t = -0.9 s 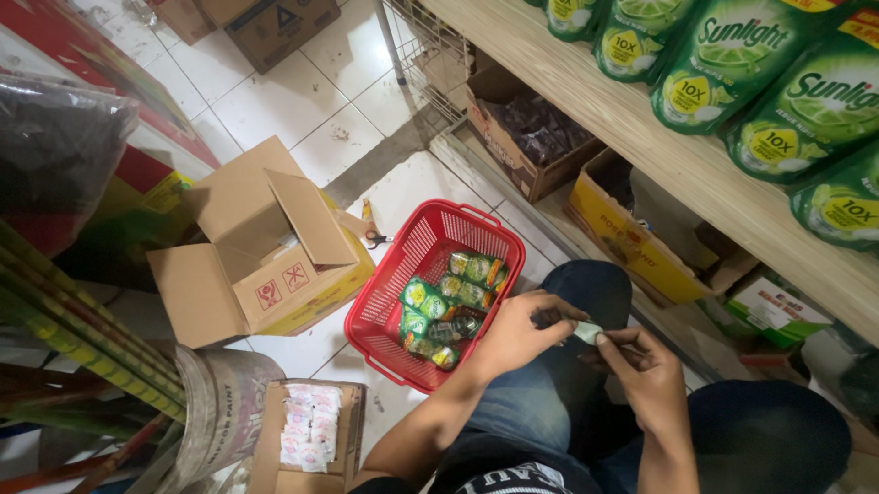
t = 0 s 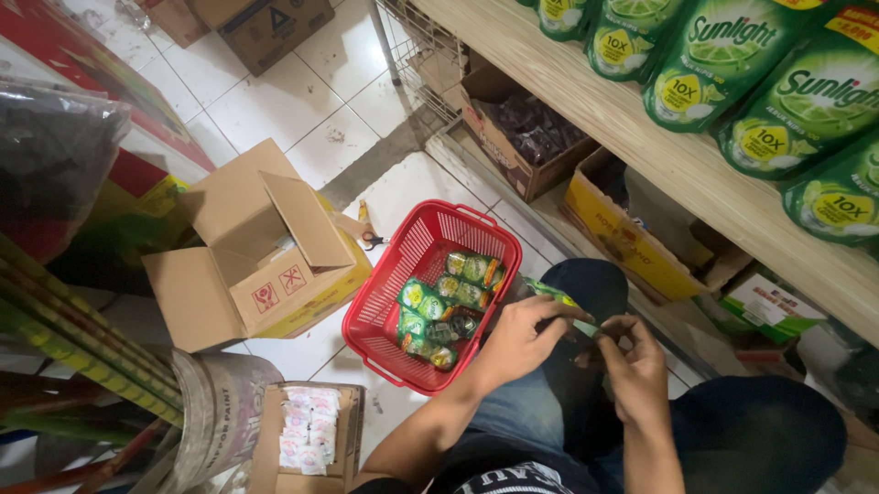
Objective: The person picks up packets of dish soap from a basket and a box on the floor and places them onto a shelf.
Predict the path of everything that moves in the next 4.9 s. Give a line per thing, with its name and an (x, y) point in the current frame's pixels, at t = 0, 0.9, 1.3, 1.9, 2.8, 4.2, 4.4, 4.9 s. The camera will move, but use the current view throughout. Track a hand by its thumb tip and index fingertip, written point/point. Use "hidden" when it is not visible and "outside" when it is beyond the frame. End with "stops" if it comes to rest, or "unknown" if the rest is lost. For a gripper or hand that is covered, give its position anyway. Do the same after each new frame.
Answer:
green Sunlight dish soap pouch: (567, 310) (611, 324) (586, 343) (606, 333) outside hidden hidden hidden
left hand: (562, 317)/(581, 313) (541, 359)/(547, 317) (577, 324)/(581, 306) (603, 304)/(610, 292) outside (448, 303)/(448, 292) (419, 332)/(416, 317) (474, 303)/(480, 273)
right hand: (598, 336)/(601, 326) (649, 334)/(663, 306) (611, 343)/(618, 329) (652, 327)/(653, 318) outside (502, 292)/(504, 274) (471, 320)/(466, 296) (483, 300)/(485, 277)

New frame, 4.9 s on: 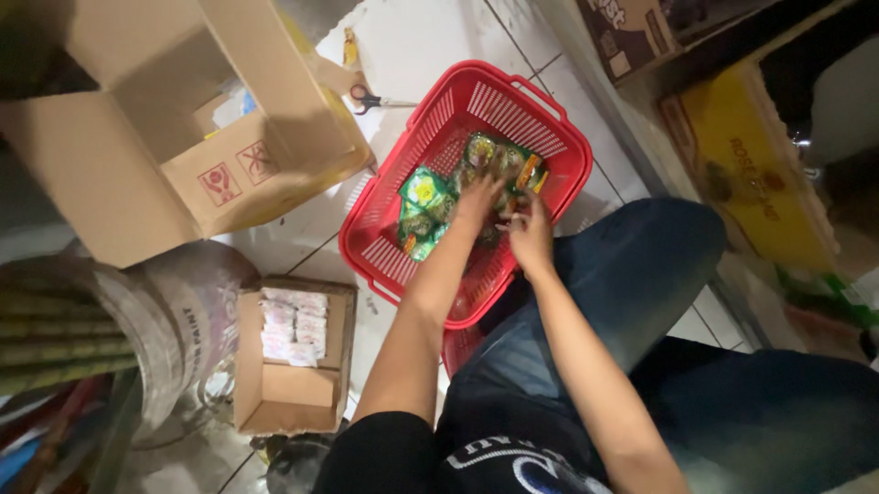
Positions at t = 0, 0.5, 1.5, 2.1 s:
green Sunlight dish soap pouch: (483, 189) (483, 189) (479, 229) (446, 242)
left hand: (494, 207)/(508, 171) (493, 203)/(507, 178) (484, 231)/(474, 206) (443, 231)/(421, 212)
right hand: (515, 218)/(522, 187) (524, 206)/(533, 184) (487, 232)/(492, 206) (485, 228)/(480, 216)

